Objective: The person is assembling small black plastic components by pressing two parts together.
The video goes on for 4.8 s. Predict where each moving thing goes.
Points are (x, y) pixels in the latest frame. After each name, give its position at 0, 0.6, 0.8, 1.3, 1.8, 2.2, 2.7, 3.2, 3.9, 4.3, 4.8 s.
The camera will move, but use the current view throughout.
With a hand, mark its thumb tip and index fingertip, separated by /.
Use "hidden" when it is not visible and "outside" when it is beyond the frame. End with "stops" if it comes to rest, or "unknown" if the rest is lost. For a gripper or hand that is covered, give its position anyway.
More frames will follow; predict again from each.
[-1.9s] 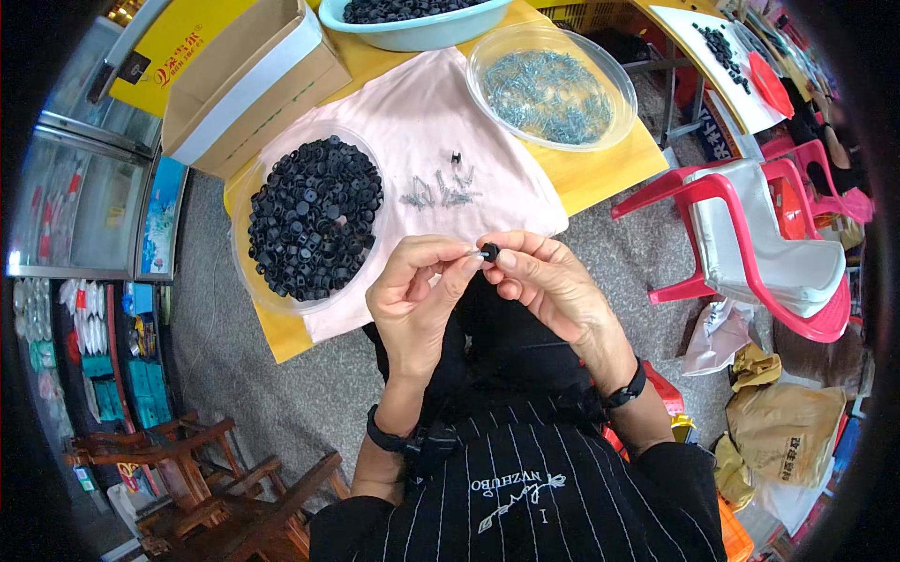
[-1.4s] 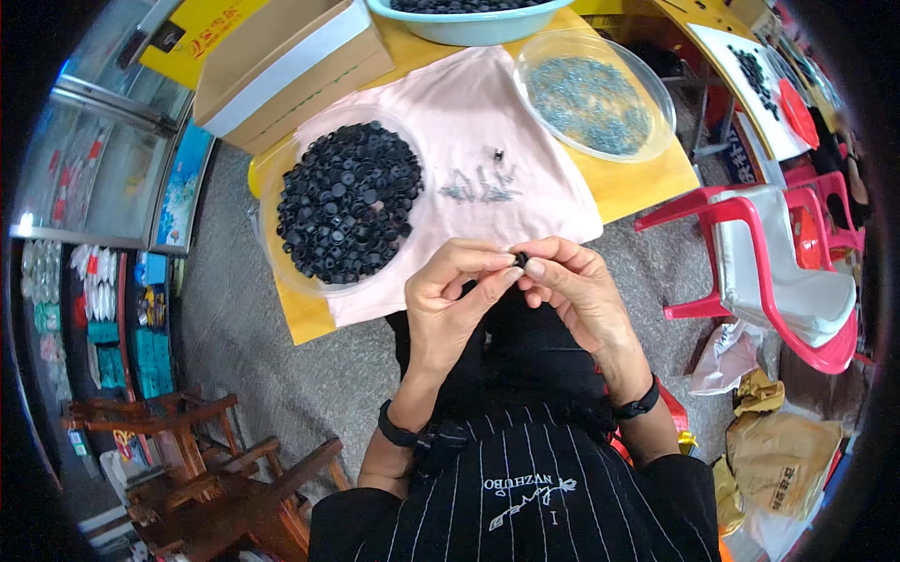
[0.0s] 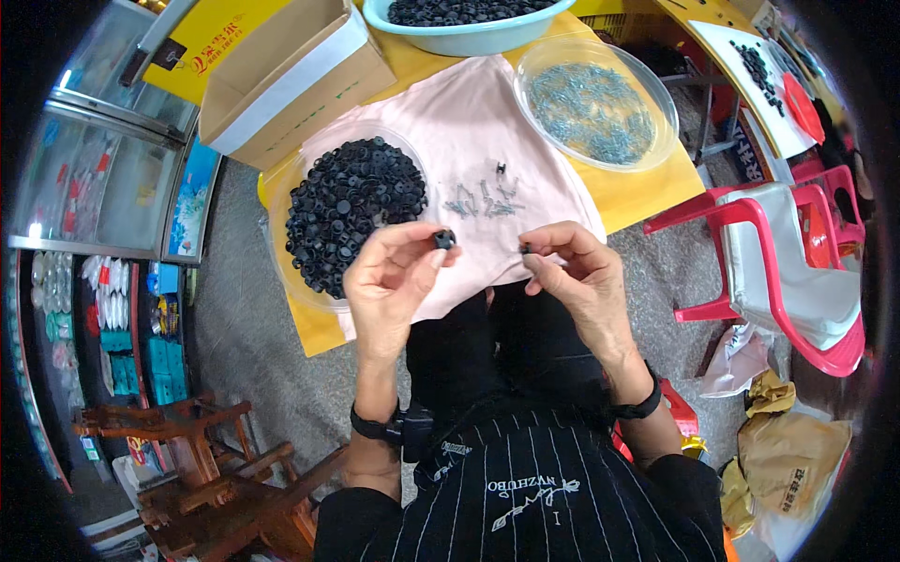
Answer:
black plastic plunger piece: (526, 249) (534, 224) (535, 221) (533, 218) (533, 218) (533, 218) (533, 218) (524, 218) (531, 232) (523, 240) (519, 238)
round black plastic cap: (444, 239) (483, 251) (477, 251) (490, 265) (499, 256) (498, 237) hidden hidden hidden hidden hidden
left hand: (439, 254)/(430, 226) (475, 262)/(474, 234) (466, 265)/(469, 239) (472, 273)/(478, 259) (477, 269)/(483, 254) (466, 246)/(489, 241) (496, 254)/(504, 246) (499, 254)/(503, 245) (400, 216)/(393, 205) (391, 218)/(386, 192) (463, 245)/(468, 230)
right hand: (533, 257)/(526, 239) (543, 237)/(543, 222) (538, 243)/(539, 217) (499, 287)/(500, 253) (502, 277)/(505, 244) (499, 255)/(500, 219) outside (551, 227)/(546, 209) (545, 245)/(545, 230) (535, 259)/(534, 240) (529, 252)/(525, 233)

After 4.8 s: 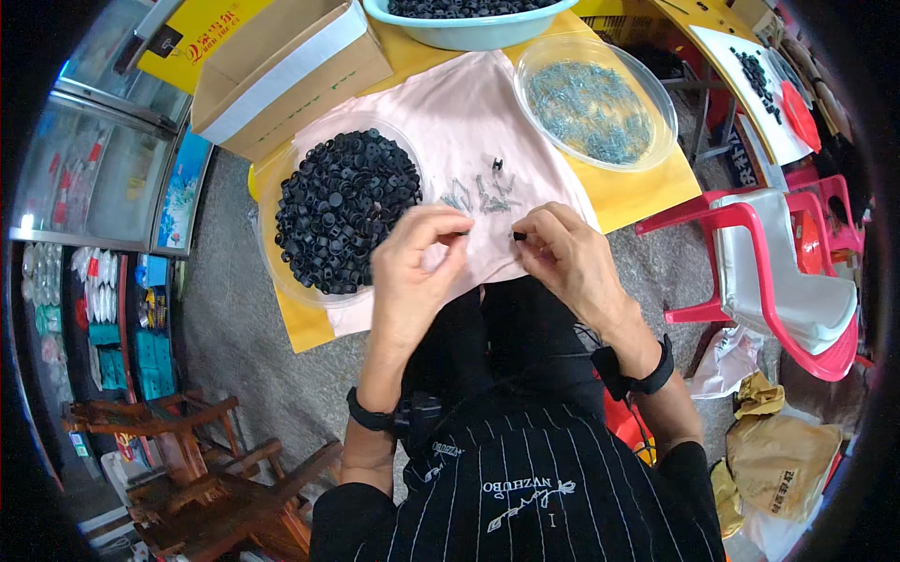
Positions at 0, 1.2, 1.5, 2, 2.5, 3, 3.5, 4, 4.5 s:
black plastic plunger piece: (519, 236) (526, 233) (523, 233) (519, 267) (544, 267) (558, 253) (539, 265) stops
round black plastic cap: hidden hidden hidden (490, 250) (508, 257) (514, 265) (505, 266) (516, 267) (522, 267)
left hand: (461, 241)/(467, 226) (380, 225)/(381, 211) (391, 235)/(389, 218) (478, 262)/(483, 234) (513, 275)/(504, 232) (511, 281)/(505, 252) (495, 277)/(498, 252) (508, 283)/(504, 256) (511, 283)/(510, 258)
right hand: (528, 251)/(524, 231) (532, 246)/(531, 229) (530, 245)/(530, 228) (523, 280)/(516, 255) (547, 276)/(539, 252) (568, 262)/(550, 240) (542, 281)/(540, 250) (534, 284)/(531, 252) (542, 279)/(533, 253)

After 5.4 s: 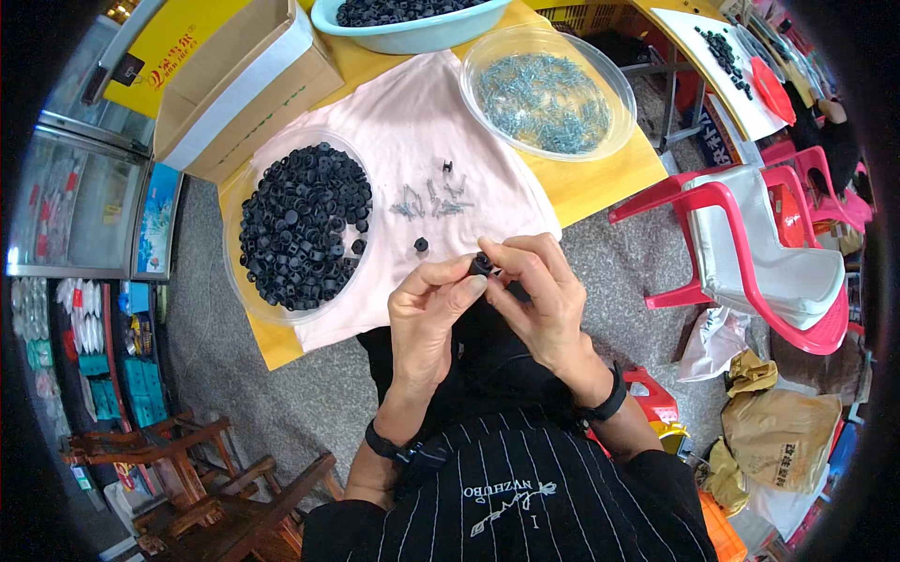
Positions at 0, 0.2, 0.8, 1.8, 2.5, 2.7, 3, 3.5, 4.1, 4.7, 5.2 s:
black plastic plunger piece: (482, 263) (483, 266) (478, 179) hidden hidden hidden hidden hidden hidden hidden hidden
black plastic plunger piece: (420, 244) (420, 244) (420, 244) (473, 259) (504, 220) (510, 208) (499, 226) (498, 260) (495, 234) (475, 251) (486, 286)
round black plastic cap: (478, 266) (480, 269) (478, 180) hidden hidden hidden hidden hidden hidden hidden hidden
round black plastic cap: hidden hidden hidden hidden hidden hidden hidden hidden (338, 227) (383, 246) (450, 281)
small metal spring: hidden hidden hidden hidden hidden (472, 196) (488, 233) hidden hidden (478, 263) (474, 291)
left hand: (473, 285)/(464, 262) (475, 289)/(468, 268) (449, 273)/(438, 248) (468, 275)/(456, 248) (459, 190)/(454, 188) (467, 203)/(459, 197) (479, 243)/(471, 236) (472, 274)/(467, 265) (344, 236)/(332, 224) (388, 259)/(372, 239) (458, 296)/(445, 267)
right hand: (489, 283)/(488, 242) (489, 284)/(488, 248) (486, 200)/(489, 171) (487, 254)/(469, 250) (516, 231)/(511, 213) (516, 217)/(509, 199) (516, 225)/(491, 214) (504, 271)/(492, 249) (499, 240)/(494, 224) (479, 264)/(469, 240) (487, 300)/(476, 278)

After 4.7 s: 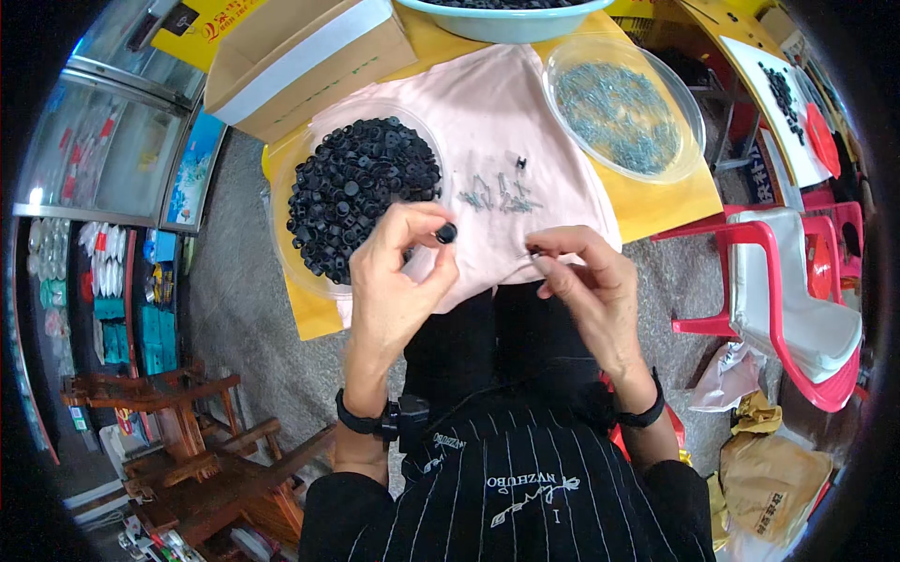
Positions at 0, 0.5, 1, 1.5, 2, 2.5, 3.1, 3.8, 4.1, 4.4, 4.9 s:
black plastic plunger piece: (536, 253) (542, 287) (546, 290) (549, 286) (546, 285) (522, 296) (519, 295) (523, 291) (525, 288) stops
round black plastic cap: (446, 233) (509, 279) (518, 294) (521, 293) (515, 293) (502, 297) (515, 296) (520, 294) (522, 289) (525, 290) (532, 293)
small metal spring: (539, 266) (532, 293) (535, 299) (539, 294) hidden hidden hidden hidden hidden hidden hidden
left hand: (448, 246)/(436, 225) (514, 294)/(507, 264) (517, 310)/(512, 279) (515, 309)/(513, 285) (512, 310)/(506, 282) (495, 311)/(492, 282) (507, 313)/(504, 286) (514, 311)/(508, 284) (513, 310)/(507, 283) (518, 307)/(510, 286) (527, 308)/(520, 288)
right hand: (540, 267)/(533, 242) (543, 304)/(536, 281) (558, 302)/(546, 283) (562, 297)/(547, 276) (561, 293)/(544, 274) (533, 315)/(536, 285) (533, 315)/(533, 283) (534, 311)/(540, 277) (527, 311)/(537, 272) (529, 305)/(539, 269) (534, 305)/(544, 281)

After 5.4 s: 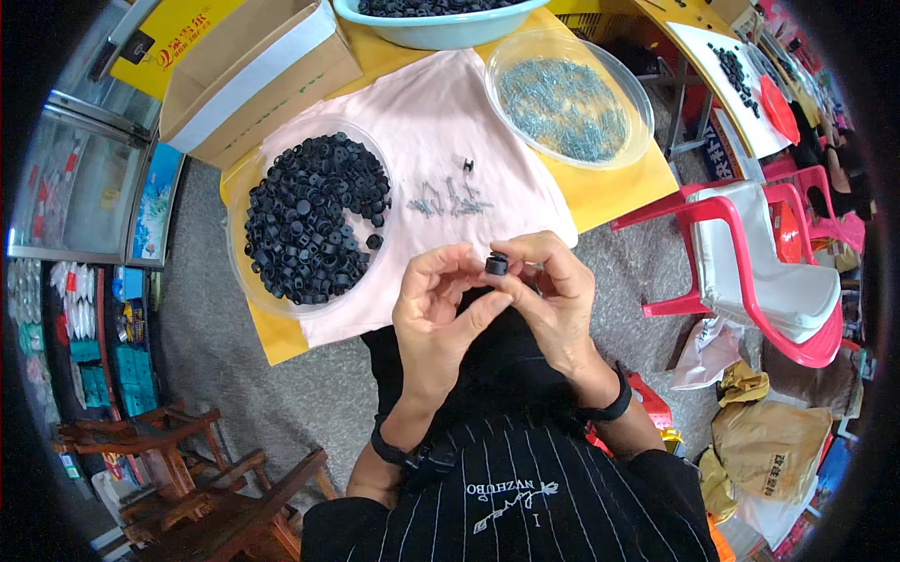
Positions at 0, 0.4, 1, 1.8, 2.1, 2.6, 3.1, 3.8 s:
black plastic plunger piece: (496, 263) outside hidden hidden hidden hidden hidden hidden
round black plastic cap: (496, 266) outside hidden hidden hidden hidden hidden hidden
black plastic plunger piece: (468, 166) (468, 166) (472, 167) (504, 205) (517, 222) (502, 246) stops
small metal spring: hidden hidden hidden hidden (488, 217) (491, 247) (493, 252) (496, 259)
left hand: (498, 297)/(461, 250) (477, 280)/(474, 267) (440, 274)/(442, 259) (478, 215)/(482, 203) (478, 224)/(483, 211) (481, 253)/(478, 233) (495, 275)/(497, 255) (365, 251)/(360, 236)
right hand: (494, 277)/(499, 245) (486, 11)/outside (484, 178)/(483, 161) (527, 248)/(521, 238) (523, 233)/(513, 215) (517, 247)/(498, 232) (519, 262)/(505, 246) (516, 253)/(505, 239)

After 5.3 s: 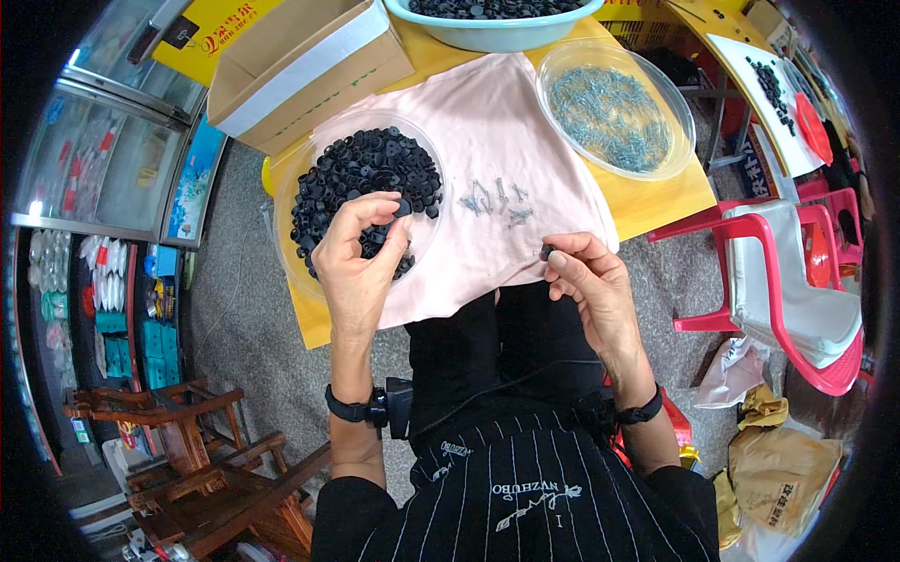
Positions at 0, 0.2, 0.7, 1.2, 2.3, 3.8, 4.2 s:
black plastic plunger piece: (547, 253) (546, 251) (545, 252) (539, 257) (560, 270) (556, 273) (550, 272)
round black plastic cap: (402, 208) (397, 207) (392, 211) (457, 249) (547, 273) stops
left hand: (402, 222)/(393, 201) (401, 222)/(390, 192) (398, 223)/(387, 201) (451, 265)/(440, 238) (541, 291)/(539, 262) (533, 292)/(529, 260) (533, 283)/(530, 255)
right hand: (557, 258)/(548, 243) (557, 257)/(548, 242) (554, 258)/(545, 243) (550, 263)/(540, 243) (565, 279)/(563, 260) stops

